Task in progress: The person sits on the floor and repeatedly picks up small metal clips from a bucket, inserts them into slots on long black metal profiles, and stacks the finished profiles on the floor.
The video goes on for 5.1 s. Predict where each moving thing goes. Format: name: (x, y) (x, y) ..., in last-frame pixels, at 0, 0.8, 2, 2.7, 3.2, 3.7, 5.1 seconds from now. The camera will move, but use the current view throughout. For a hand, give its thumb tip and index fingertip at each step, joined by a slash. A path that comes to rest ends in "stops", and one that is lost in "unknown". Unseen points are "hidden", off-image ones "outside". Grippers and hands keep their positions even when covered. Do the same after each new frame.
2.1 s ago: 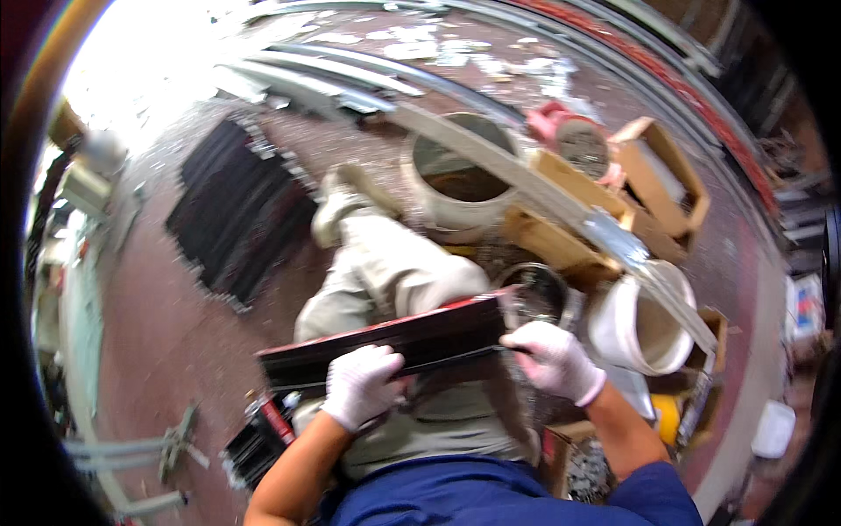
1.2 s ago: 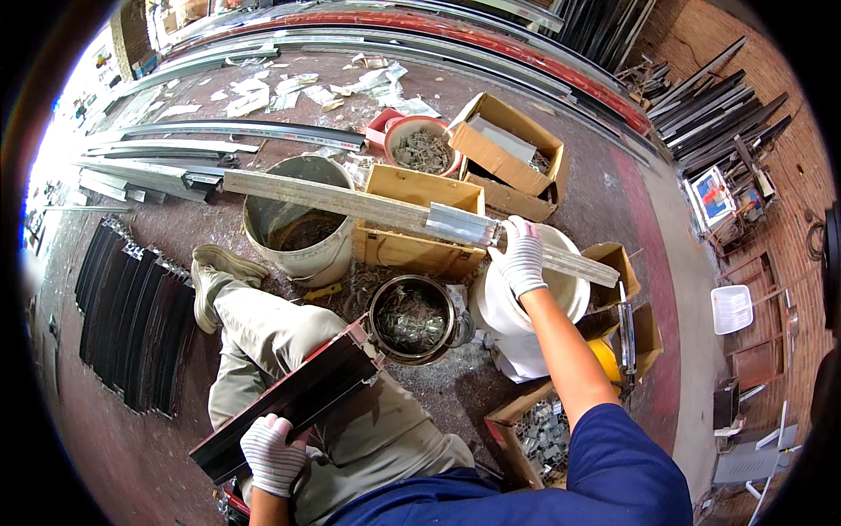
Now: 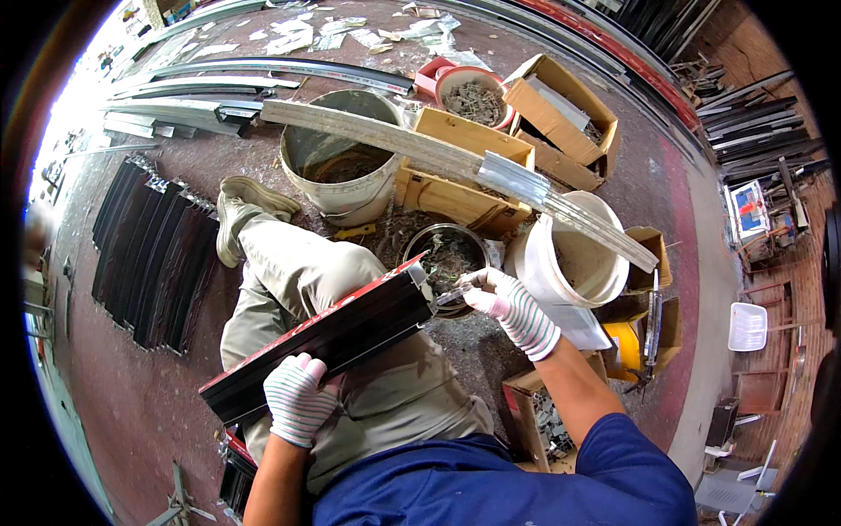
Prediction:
small metal clip: hidden hidden hidden hidden hidden (519, 163) (433, 260)
right hand: (462, 296)/(459, 287) (448, 302)/(448, 293) (444, 308)/(437, 293) (491, 252)/(493, 238) (479, 184)/(487, 147) (509, 177)/(527, 143) (436, 271)/(439, 236)

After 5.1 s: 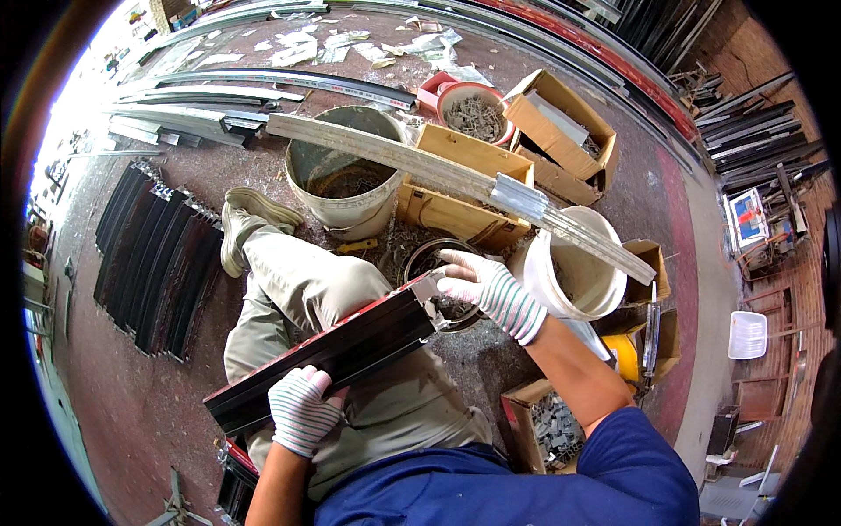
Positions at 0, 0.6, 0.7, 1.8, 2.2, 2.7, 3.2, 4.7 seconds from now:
black metal profile with red film: (328, 355) (329, 358) (328, 358) (319, 363) (316, 362) (322, 355) (322, 347) (325, 315)
small metal clip: hidden hidden hidden hidden hidden (446, 266) (422, 272) (410, 262)
left hand: (343, 391)/(325, 392) (343, 390)/(325, 391) (341, 392)/(324, 393) (354, 388)/(339, 381) (353, 389)/(336, 388) (337, 391)/(312, 387) (333, 387)/(315, 381) (316, 363)/(302, 351)
right hand: (438, 286)/(441, 251) (434, 293)/(434, 259) (444, 280)/(433, 258) (463, 294)/(468, 289) (463, 274)/(463, 265) (451, 267)/(447, 259) (430, 273)/(427, 265) (417, 274)/(409, 264)

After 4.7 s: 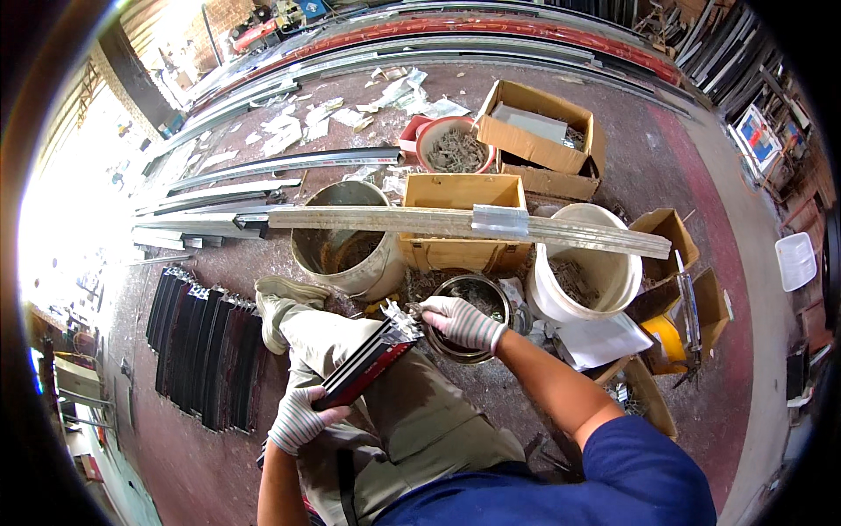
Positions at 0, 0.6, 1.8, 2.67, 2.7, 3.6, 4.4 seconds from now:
black metal profile with red film: (350, 372) (330, 399) (232, 432) (367, 413) stops
left hand: (348, 414)/(337, 406) (355, 425)/(341, 414) (193, 468)/(201, 458) (342, 409)/(334, 416) (343, 407)/(335, 414) (340, 418)/(327, 416) (343, 409)/(336, 413)
right hand: (421, 320)/(415, 312) (423, 333)/(418, 303) (301, 421)/(264, 391) (424, 308)/(426, 295) (448, 291)/(450, 282) (484, 323)/(480, 314) (473, 300)/(464, 289)

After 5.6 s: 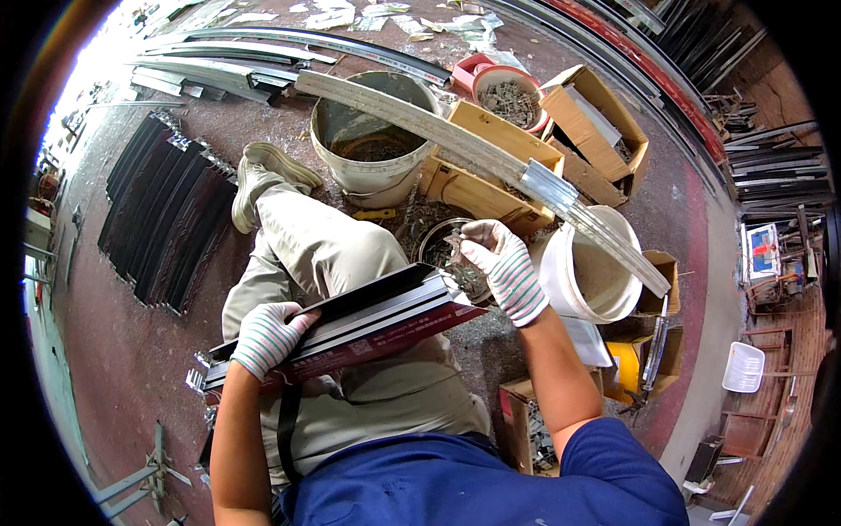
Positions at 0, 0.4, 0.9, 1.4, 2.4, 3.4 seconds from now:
small metal clip: (456, 242) (438, 258) (435, 262) (434, 263) (435, 262) (422, 262)
right hand: (462, 245)/(461, 233) (443, 255)/(439, 244) (444, 260)/(438, 249) (444, 259)/(438, 246) (444, 262)/(437, 249) (432, 274)/(411, 260)

